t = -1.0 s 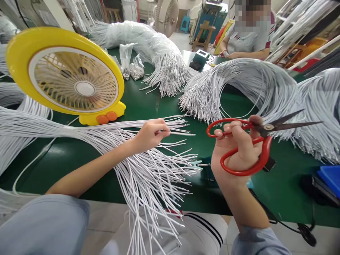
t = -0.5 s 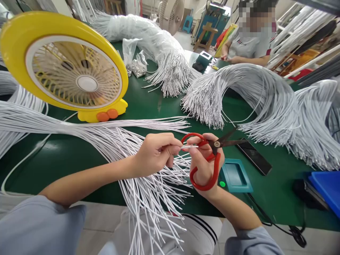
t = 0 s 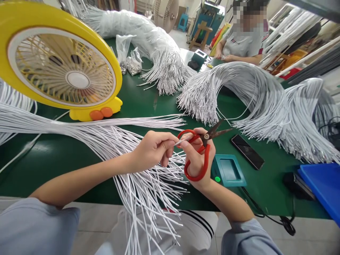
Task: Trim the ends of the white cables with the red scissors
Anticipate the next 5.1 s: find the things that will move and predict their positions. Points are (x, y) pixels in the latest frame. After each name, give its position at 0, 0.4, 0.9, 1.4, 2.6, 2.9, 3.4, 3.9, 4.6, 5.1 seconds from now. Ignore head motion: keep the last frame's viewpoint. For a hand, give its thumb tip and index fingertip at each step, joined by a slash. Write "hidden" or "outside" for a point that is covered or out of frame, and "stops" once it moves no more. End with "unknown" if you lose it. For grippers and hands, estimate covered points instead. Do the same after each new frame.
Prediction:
red-handled scissors: (205, 141) (240, 139) (261, 137) (255, 136) (199, 138) (197, 138) (257, 134) (251, 134) (254, 132) (203, 141)
white cable: hidden hidden hidden hidden hidden hidden hidden hidden (171, 126) (177, 141)
left hand: (174, 141)/(180, 149) (172, 135)/(173, 140) (152, 125)/(152, 128) (149, 126)/(152, 128) (176, 138)/(174, 145) (176, 138)/(173, 147) (158, 128)/(157, 132) (149, 125)/(153, 127) (166, 127)/(167, 130) (176, 139)/(175, 145)
right hand: (182, 141)/(193, 131) (212, 133)/(227, 124) (231, 130)/(251, 123) (227, 130)/(247, 122) (179, 139)/(188, 127) (176, 139)/(187, 127) (228, 127)/(248, 117) (225, 127)/(241, 117) (226, 125)/(244, 117) (181, 143)/(192, 130)

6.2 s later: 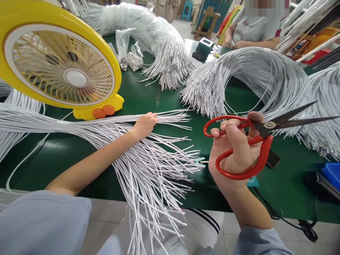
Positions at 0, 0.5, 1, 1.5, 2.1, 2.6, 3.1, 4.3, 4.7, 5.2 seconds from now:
red-handled scissors: (263, 130) (259, 127) (207, 137) (211, 136) (266, 130) (258, 126) (263, 126) (206, 136) (205, 134) (207, 139)
white cable: hidden (168, 121) (178, 139) (179, 136) hidden hidden hidden hidden hidden hidden
white cable: hidden hidden hidden hidden hidden hidden (175, 129) (179, 139) stops
left hand: (153, 121)/(154, 126) (165, 122)/(165, 124) (175, 138)/(178, 143) (172, 135)/(177, 141) (164, 124)/(165, 126) (154, 123)/(156, 127) (170, 128)/(173, 131) (179, 140)/(179, 146) stops
right hand: (229, 123)/(251, 111) (227, 123)/(248, 110) (184, 138)/(195, 124) (185, 137)/(200, 123) (229, 124)/(254, 110) (223, 124)/(244, 110) (229, 124)/(253, 110) (183, 137)/(194, 126) (183, 135)/(194, 124) (183, 138)/(201, 124)

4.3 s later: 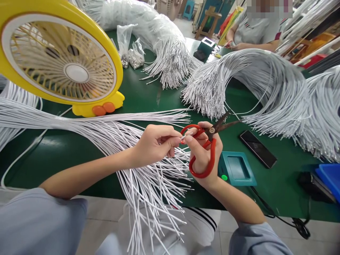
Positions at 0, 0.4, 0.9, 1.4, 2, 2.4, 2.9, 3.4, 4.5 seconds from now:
red-handled scissors: (210, 135) (209, 133) (211, 139) (211, 138) (225, 132) (246, 133) (244, 133) (248, 129) (243, 133)
white cable: (182, 138) (183, 138) (183, 137) (180, 135) (181, 128) hidden hidden hidden hidden
left hand: (182, 139)/(182, 145) (184, 142)/(183, 144) (183, 141)/(183, 145) (183, 134)/(181, 142) (179, 129)/(181, 133) (158, 122)/(158, 125) (150, 120)/(153, 121) (181, 145)/(178, 150) (181, 142)/(182, 148)
right hand: (187, 136)/(198, 125) (186, 135)/(197, 123) (186, 137)/(205, 124) (185, 136)/(203, 123) (200, 130)/(216, 118) (216, 127)/(235, 118) (213, 129)/(232, 117) (220, 125)/(243, 115) (213, 128)/(230, 118)

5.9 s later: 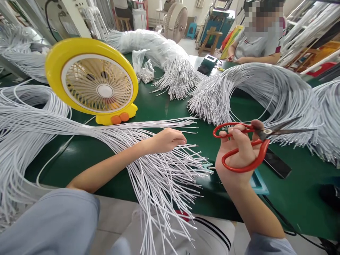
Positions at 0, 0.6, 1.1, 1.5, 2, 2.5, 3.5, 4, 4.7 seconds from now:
red-handled scissors: (262, 136) (219, 150) (216, 147) (266, 140) (257, 137) (219, 137) (214, 143) stops
white cable: hidden hidden hidden hidden (175, 130) (197, 158) (190, 145) stops
left hand: (184, 141)/(185, 145) (194, 149)/(189, 154) (196, 146)/(189, 155) (170, 130)/(172, 132) (170, 131)/(172, 133) (195, 157)/(196, 159) (192, 146)/(193, 148) (193, 149)/(191, 150) (191, 146)/(189, 155)
right hand: (233, 131)/(253, 122) (194, 148)/(206, 135) (195, 145)/(206, 135) (234, 133)/(256, 124) (228, 132)/(245, 122) (203, 137)/(209, 128) (194, 142)/(204, 132) stops

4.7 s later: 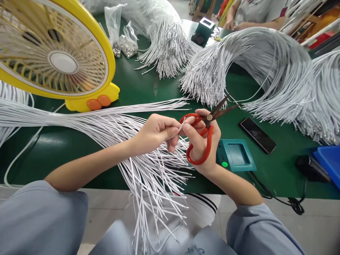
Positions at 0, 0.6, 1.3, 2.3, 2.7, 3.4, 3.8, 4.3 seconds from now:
red-handled scissors: (207, 123) (234, 115) (250, 114) (221, 122) (218, 123) (258, 113) (257, 113) (263, 112)
white cable: (181, 127) (188, 145) hidden hidden hidden hidden hidden hidden
left hand: (182, 130)/(180, 139) (188, 143)/(185, 147) (147, 111)/(148, 112) (180, 127)/(179, 134) (183, 132)/(183, 137) (152, 111)/(153, 114) (149, 112)/(152, 113) (165, 113)/(166, 117)
right hand: (185, 124)/(195, 113) (207, 114)/(222, 103) (218, 113)/(238, 98) (193, 123)/(206, 110) (192, 124)/(204, 113) (228, 109)/(243, 99) (227, 110)/(243, 97) (232, 108)/(250, 96)

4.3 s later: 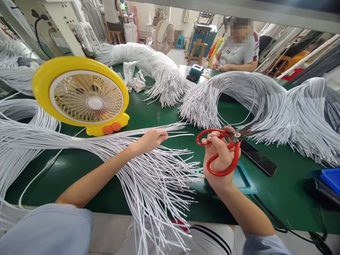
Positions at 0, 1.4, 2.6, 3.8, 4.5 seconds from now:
red-handled scissors: (234, 139) (200, 146) (223, 139) (222, 140) (199, 148)
white cable: (169, 137) (179, 151) hidden hidden hidden
white cable: hidden hidden hidden (186, 165) (178, 153)
left hand: (165, 137)/(166, 140) (180, 153)/(180, 157) (154, 135)/(154, 138) (182, 165)/(183, 167) (181, 153)/(179, 161)
right hand: (213, 136)/(224, 128) (182, 147)/(190, 138) (205, 137)/(214, 128) (208, 136)/(214, 129) (181, 153)/(188, 142)

